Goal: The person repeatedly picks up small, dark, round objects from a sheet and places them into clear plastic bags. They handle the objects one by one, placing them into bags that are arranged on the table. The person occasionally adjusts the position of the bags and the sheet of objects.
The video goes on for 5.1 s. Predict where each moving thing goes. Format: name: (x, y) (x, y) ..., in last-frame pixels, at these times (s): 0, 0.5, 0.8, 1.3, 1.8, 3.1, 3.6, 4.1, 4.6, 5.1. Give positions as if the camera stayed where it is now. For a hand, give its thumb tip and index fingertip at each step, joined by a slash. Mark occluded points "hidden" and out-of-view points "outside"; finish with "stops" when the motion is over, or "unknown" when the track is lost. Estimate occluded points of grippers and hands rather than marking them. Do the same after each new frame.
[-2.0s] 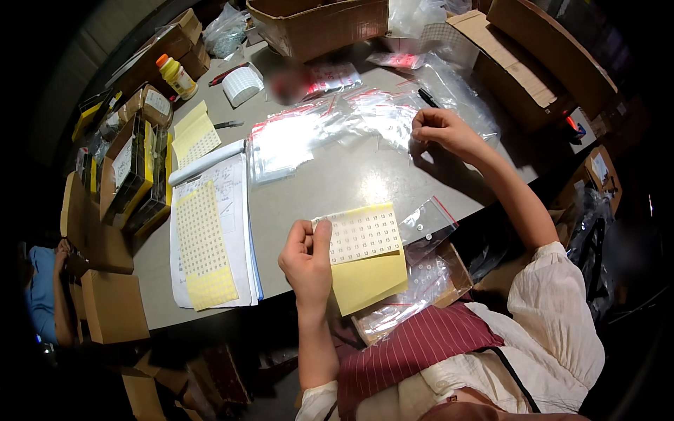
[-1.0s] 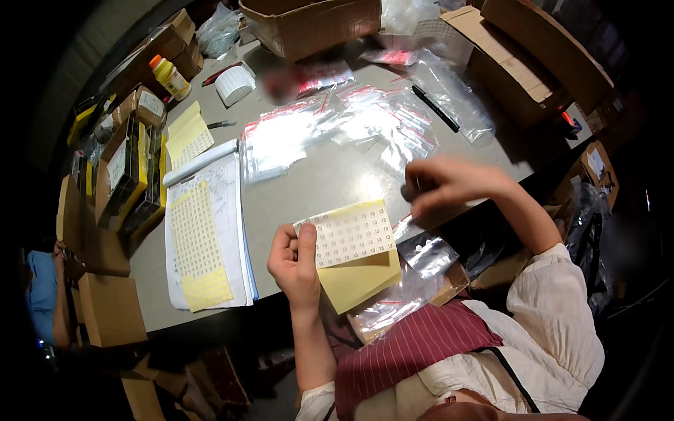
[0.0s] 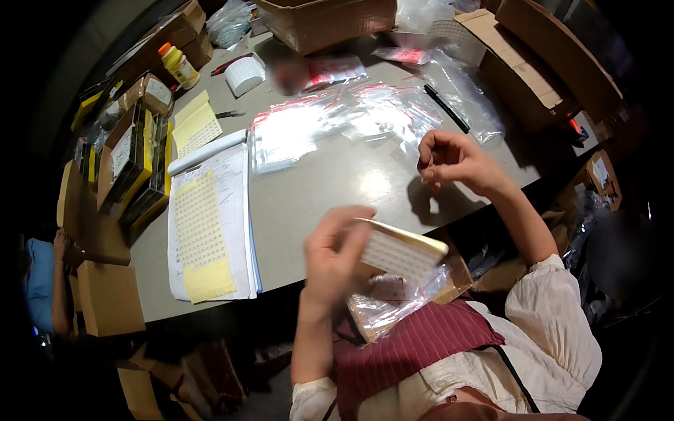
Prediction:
yellow sheet of round number stickers: (395, 256) (398, 249) (391, 245) (371, 233) (382, 248) (371, 247) (359, 244) (350, 237) (352, 241) (381, 248)
small clear zip bag: (418, 154) (423, 152) (421, 148) (438, 183) hidden hidden hidden hidden hidden hidden
small clear zip bag: hidden hidden hidden hidden hidden (431, 136) (420, 205) (423, 215) hidden hidden
small clear zip bag: hidden hidden hidden hidden hidden hidden (412, 149) (404, 148) (424, 244) hidden
left hand: (365, 225)/(368, 219) (372, 215)/(379, 208) (360, 215)/(366, 209) (314, 212)/(325, 205) (347, 222)/(347, 222) (329, 210)/(330, 224) (306, 217)/(312, 225) (287, 216)/(296, 221) (292, 215)/(299, 209) (332, 215)/(333, 210)
right hand: (428, 177)/(428, 163) (435, 151)/(438, 143) (428, 154)/(432, 142) (446, 197)/(460, 149) (430, 218)/(427, 194) (443, 145)/(451, 132) (431, 188)/(428, 171) (419, 151)/(422, 137) (434, 236)/(430, 206) (359, 211)/(350, 198)

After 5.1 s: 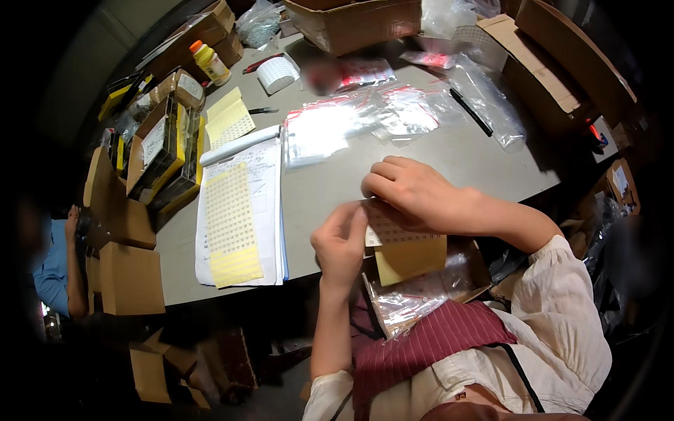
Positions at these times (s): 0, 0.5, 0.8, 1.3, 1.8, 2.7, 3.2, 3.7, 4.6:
yellow sheet of round number stickers: (405, 242) (403, 238) (403, 233) (398, 230) (391, 229) (363, 239) (421, 227) (419, 238) (426, 233)
small clear zip bag: hidden (398, 123) (401, 123) (414, 180) (414, 180) hidden hidden hidden hidden
left hand: (361, 209)/(361, 205) (358, 206)/(361, 208) (358, 204)/(361, 205) (345, 206)/(352, 208) (334, 207)/(342, 208) (298, 222)/(305, 220) (351, 220)/(364, 197) (373, 222)/(377, 196) (400, 212)/(395, 205)
right hand: (386, 206)/(379, 193) (395, 188)/(393, 177) (420, 126)/(424, 121) (426, 145)/(434, 131) (439, 142)/(437, 129) (451, 234)/(430, 214) (438, 200)/(421, 190) (465, 216)/(426, 208) (445, 203)/(441, 198)

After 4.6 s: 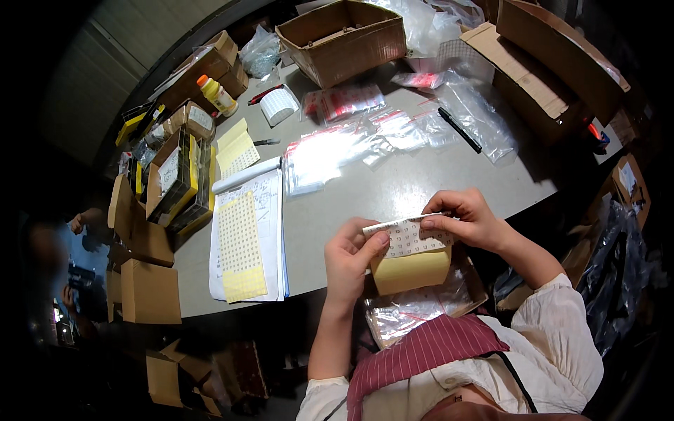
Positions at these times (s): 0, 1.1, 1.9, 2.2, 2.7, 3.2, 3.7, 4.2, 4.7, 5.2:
yellow sheet of round number stickers: (411, 253) (390, 251) (388, 250) (386, 250) (355, 230) (382, 249) (412, 286) (401, 275) (404, 273) (396, 265)
small clear zip bag: (435, 128) (436, 127) (434, 178) (434, 178) (434, 178) hidden hidden hidden hidden hidden
small clear zip bag: hidden hidden (435, 128) (435, 130) (428, 202) (442, 227) (442, 227) (443, 228) hidden hidden
black marker pen: (459, 129) (459, 129) (459, 129) (459, 129) (459, 129) (455, 125) (474, 114) (476, 120) stops
large clear plastic bag: (477, 118) (477, 118) (477, 118) (477, 118) (477, 118) (474, 109) (478, 94) (487, 113) stops
left hand: (385, 235)/(381, 228) (362, 222)/(358, 223) (360, 223)/(356, 220) (356, 222)/(354, 218) (305, 223)/(305, 211) (344, 224)/(346, 217) (398, 260)/(406, 244) (373, 260)/(376, 253) (381, 256)/(380, 259) (368, 232)/(369, 234)
right hand: (428, 224)/(425, 219) (445, 135)/(446, 127) (449, 140)/(446, 128) (453, 136)/(447, 119) (452, 229)/(437, 184) (462, 153)/(455, 135) (485, 129)/(477, 116) (451, 218)/(443, 197) (435, 248)/(428, 230) (427, 232)/(422, 224)

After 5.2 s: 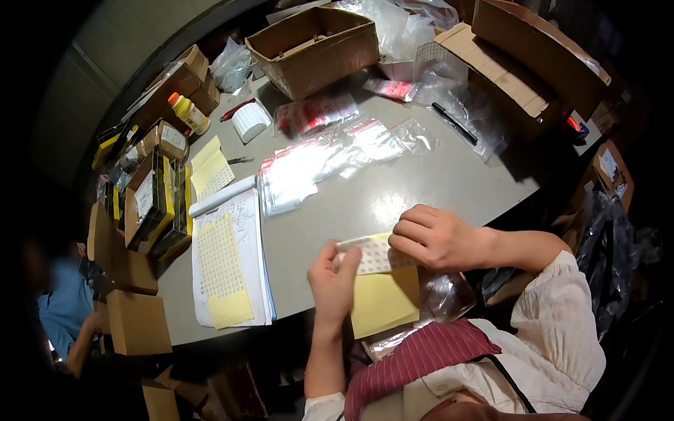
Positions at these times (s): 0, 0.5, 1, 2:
yellow sheet of round number stickers: (382, 280) (354, 264) (337, 255) (336, 257)
small clear zip bag: (414, 138) (412, 136) (386, 234) (386, 234)
small clear zip bag: (375, 140) (375, 140) (367, 157) (382, 187)
left hand: (351, 248)/(352, 251) (317, 242)/(319, 244) (290, 248)/(294, 245) (289, 252)/(291, 244)
right hand: (411, 244)/(406, 237) (426, 138)/(435, 128) (380, 187)/(377, 157) (433, 210)/(436, 176)

